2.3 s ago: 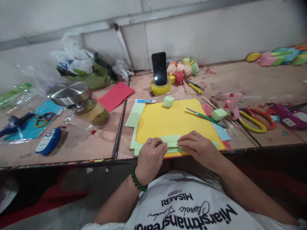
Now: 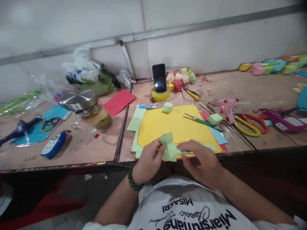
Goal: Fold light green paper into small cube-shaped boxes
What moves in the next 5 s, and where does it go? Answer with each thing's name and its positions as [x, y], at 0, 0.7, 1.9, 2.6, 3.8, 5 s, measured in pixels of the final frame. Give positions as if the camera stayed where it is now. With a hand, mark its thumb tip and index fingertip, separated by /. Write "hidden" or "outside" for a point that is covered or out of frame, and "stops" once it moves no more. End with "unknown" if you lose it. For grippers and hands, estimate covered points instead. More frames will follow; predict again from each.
folded light green paper strip: [170, 149] [171, 145] [172, 141] [174, 140] [172, 139] [175, 124]
left hand: [165, 145]/[168, 151] [167, 146]/[167, 148] [164, 145]/[164, 148] [164, 144]/[167, 148] [165, 141]/[165, 143] [182, 131]/[177, 135]
right hand: [182, 154]/[175, 152] [179, 142]/[174, 143] [183, 136]/[178, 133] [183, 135]/[176, 136] [177, 135]/[177, 136] [178, 125]/[178, 123]

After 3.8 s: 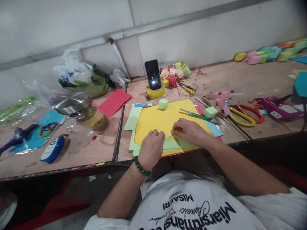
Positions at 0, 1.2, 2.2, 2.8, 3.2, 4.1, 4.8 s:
folded light green paper strip: [168, 136] [170, 120] [161, 116] [163, 112] [163, 114] [163, 118] [163, 115]
left hand: [162, 138]/[162, 140] [177, 127]/[173, 132] [167, 112]/[170, 118] [166, 112]/[168, 117] [163, 110]/[167, 114] [169, 117]/[167, 120] [169, 118]/[165, 121]
right hand: [173, 131]/[174, 133] [172, 121]/[172, 119] [162, 112]/[162, 102] [163, 104]/[165, 98] [165, 106]/[167, 99] [162, 108]/[164, 101] [162, 106]/[165, 101]

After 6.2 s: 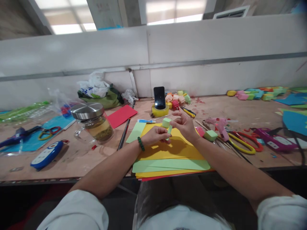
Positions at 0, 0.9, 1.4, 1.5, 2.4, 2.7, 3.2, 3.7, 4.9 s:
folded light green paper strip: [169, 130] [162, 125] stops
left hand: [175, 136]/[169, 138] [168, 125]/[163, 128] [168, 125]/[163, 130] [168, 125]/[163, 130] [168, 127]/[164, 130] [169, 127]/[166, 130] [167, 127]/[164, 130] [168, 125]/[163, 130] [169, 125]/[163, 130]
right hand: [169, 123]/[173, 116] [164, 129]/[168, 126] [163, 134]/[167, 129] [163, 133]/[167, 128] [166, 130]/[164, 132] [165, 127]/[167, 130] [164, 131]/[167, 129] [166, 130]/[165, 131] [163, 131]/[166, 134]

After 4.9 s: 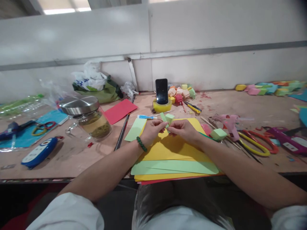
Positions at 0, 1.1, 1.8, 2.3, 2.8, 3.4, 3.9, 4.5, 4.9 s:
right hand: [166, 129]/[169, 132] [169, 130]/[167, 129] [168, 123]/[172, 129] [167, 124]/[173, 129] [167, 125]/[171, 128] [167, 127]/[171, 130] [166, 127]/[169, 132] [166, 127]/[170, 131] [169, 124]/[170, 126]

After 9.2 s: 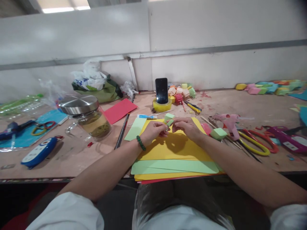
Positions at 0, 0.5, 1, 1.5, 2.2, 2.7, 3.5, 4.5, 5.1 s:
left hand: [170, 127]/[169, 131] [172, 127]/[170, 133] [175, 128]/[172, 131] [173, 124]/[170, 126] [172, 124]/[171, 123] [168, 123]/[168, 129] [175, 128]/[171, 133] [175, 124]/[172, 131] [175, 123]/[172, 131]
right hand: [173, 124]/[170, 127] [168, 126]/[167, 126] [169, 123]/[172, 126] [169, 121]/[173, 125] [168, 124]/[172, 128] [168, 125]/[175, 131] [169, 124]/[170, 127] [170, 124]/[166, 124] [171, 125]/[166, 125]

